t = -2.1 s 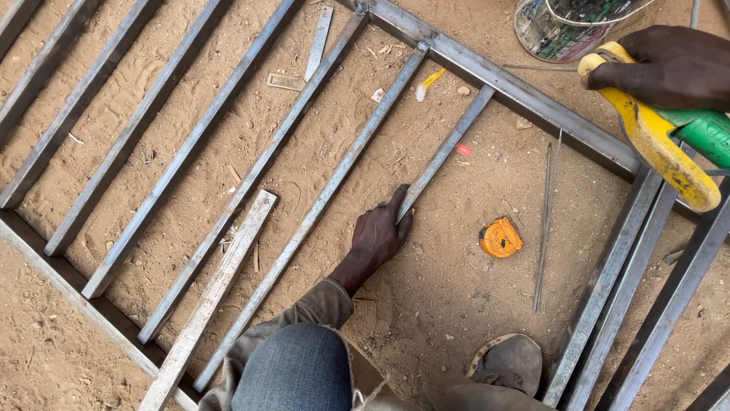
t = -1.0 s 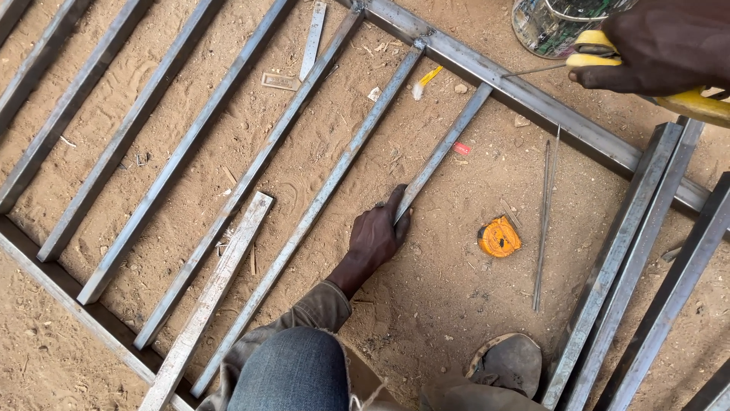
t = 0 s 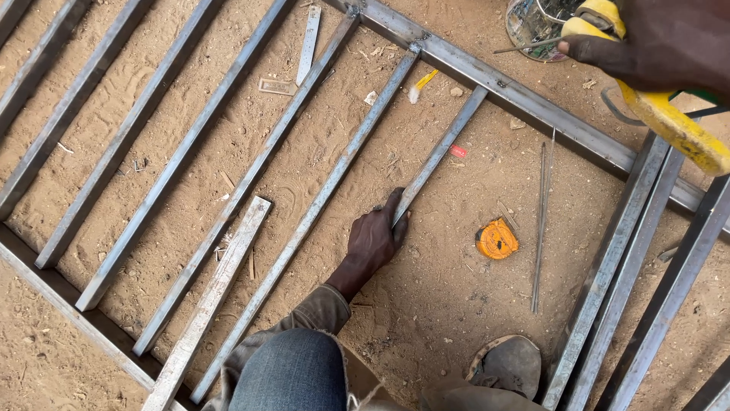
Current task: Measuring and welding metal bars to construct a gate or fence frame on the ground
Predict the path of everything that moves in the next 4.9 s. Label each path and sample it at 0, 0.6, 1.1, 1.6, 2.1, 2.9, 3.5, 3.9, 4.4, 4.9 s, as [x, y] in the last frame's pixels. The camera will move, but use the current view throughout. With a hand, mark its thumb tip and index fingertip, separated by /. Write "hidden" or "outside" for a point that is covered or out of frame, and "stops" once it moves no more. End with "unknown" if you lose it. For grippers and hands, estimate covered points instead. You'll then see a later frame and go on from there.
yellow and green welding electrode holder: [652, 91] [613, 163] [566, 196] [539, 210] [541, 233] [561, 220] [537, 239] [528, 241] [510, 238] [503, 234]
grey welding cable: hidden [669, 46] [638, 75] [630, 83] [624, 85] [617, 73] [616, 83] [613, 91] [607, 85] [601, 81]
right hand: [560, 49]/[618, 48] [549, 129]/[608, 122] [523, 170]/[571, 136] [506, 190]/[536, 172] [494, 194]/[528, 185] [519, 148]/[530, 167] [489, 184]/[529, 180] [478, 193]/[525, 173] [465, 191]/[509, 166] [463, 180]/[503, 180]

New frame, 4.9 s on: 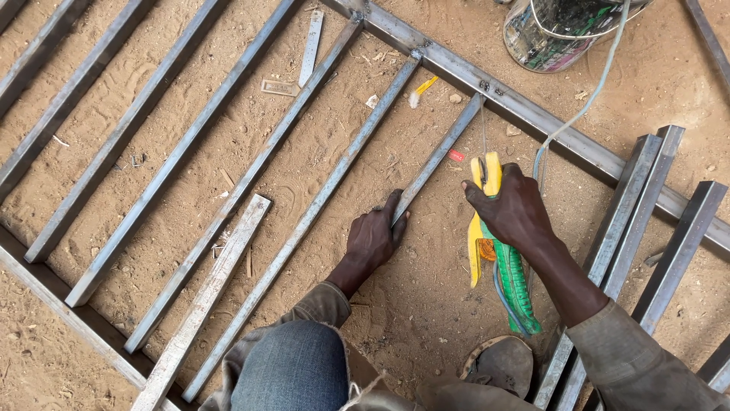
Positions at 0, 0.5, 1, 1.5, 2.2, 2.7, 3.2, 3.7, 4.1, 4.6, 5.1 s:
yellow and green welding electrode holder: [500, 237] [516, 239] [511, 238] [505, 242] [498, 241] [512, 242] [510, 239] [511, 238] [517, 244] stops
right hand: [462, 184]/[500, 186] [473, 193]/[506, 195] [472, 191]/[505, 199] [468, 193]/[504, 202] [461, 195]/[498, 194] [469, 196]/[511, 188] [467, 190]/[510, 186] [469, 193]/[512, 187] [474, 198]/[515, 195] stops

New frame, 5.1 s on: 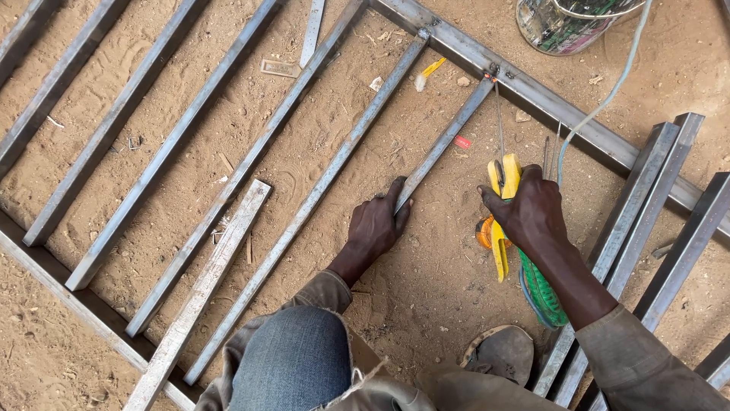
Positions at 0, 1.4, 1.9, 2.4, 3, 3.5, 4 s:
yellow and green welding electrode holder: [520, 235] [515, 226] [517, 229] [514, 229] [510, 222] [513, 224] [516, 228]
right hand: [482, 188]/[520, 184] [475, 175]/[513, 177] stops

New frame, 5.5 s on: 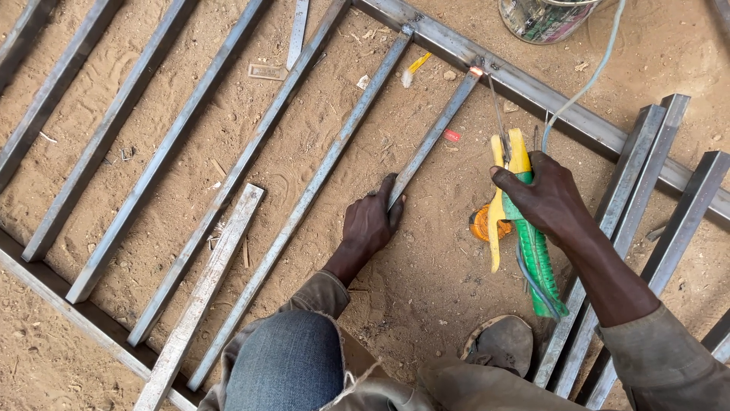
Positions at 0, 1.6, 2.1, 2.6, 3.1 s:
yellow and green welding electrode holder: [521, 217] outside outside outside outside
grey welding cable: [593, 80] outside outside [697, 101] outside
left hand: [404, 200]/[396, 179] [405, 202]/[388, 198] [584, 65]/[545, 78] outside [710, 251]/[717, 254]
right hand: [492, 169]/[518, 174] outside outside outside outside

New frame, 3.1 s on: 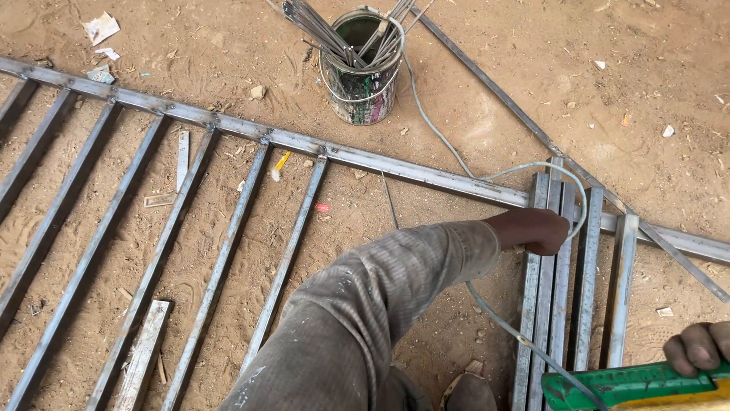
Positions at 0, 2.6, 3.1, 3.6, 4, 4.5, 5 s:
yellow and green welding electrode holder: [650, 390] [477, 283] [477, 300] [437, 270] [439, 283] [429, 305] [458, 303]
grey welding cable: [576, 223] hidden hidden [551, 295] [474, 344] [624, 296] [565, 312]
left hand: [530, 243]/[542, 243] [508, 300]/[501, 294] [503, 321]/[481, 315] [465, 282]/[452, 272] [464, 289]/[442, 288] [455, 302]/[429, 306] [482, 304]/[462, 305]

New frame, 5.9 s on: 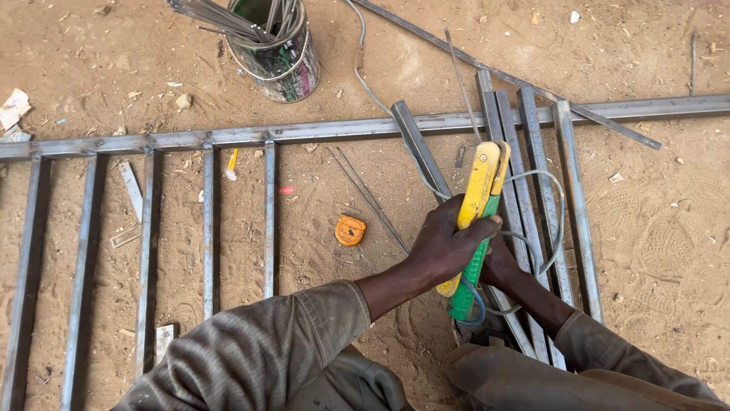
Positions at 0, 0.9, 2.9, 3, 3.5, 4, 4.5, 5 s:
yellow and green welding electrode holder: [477, 226] [447, 195] [570, 98] [539, 116] [514, 122] [456, 164] [431, 157] [432, 172]
square steel bar: [471, 242] [375, 279] [360, 178] [346, 151] [178, 153] [235, 201] [279, 238] [299, 252]
grey welding cable: [557, 200] [557, 200] [493, 101] [481, 105] [462, 103] [475, 110] [458, 103] [455, 103]
left hand: [491, 214]/[484, 218] [462, 191]/[451, 176] [270, 29]/[278, 69] outside/[230, 39] [130, 21]/[182, 88] unknown
right hand: [453, 240]/[454, 225] [481, 179]/[443, 181] [528, 89]/[540, 80] [511, 109]/[539, 97] [484, 114]/[504, 97] [435, 170]/[459, 142] [417, 157]/[431, 134] [418, 180]/[423, 145]

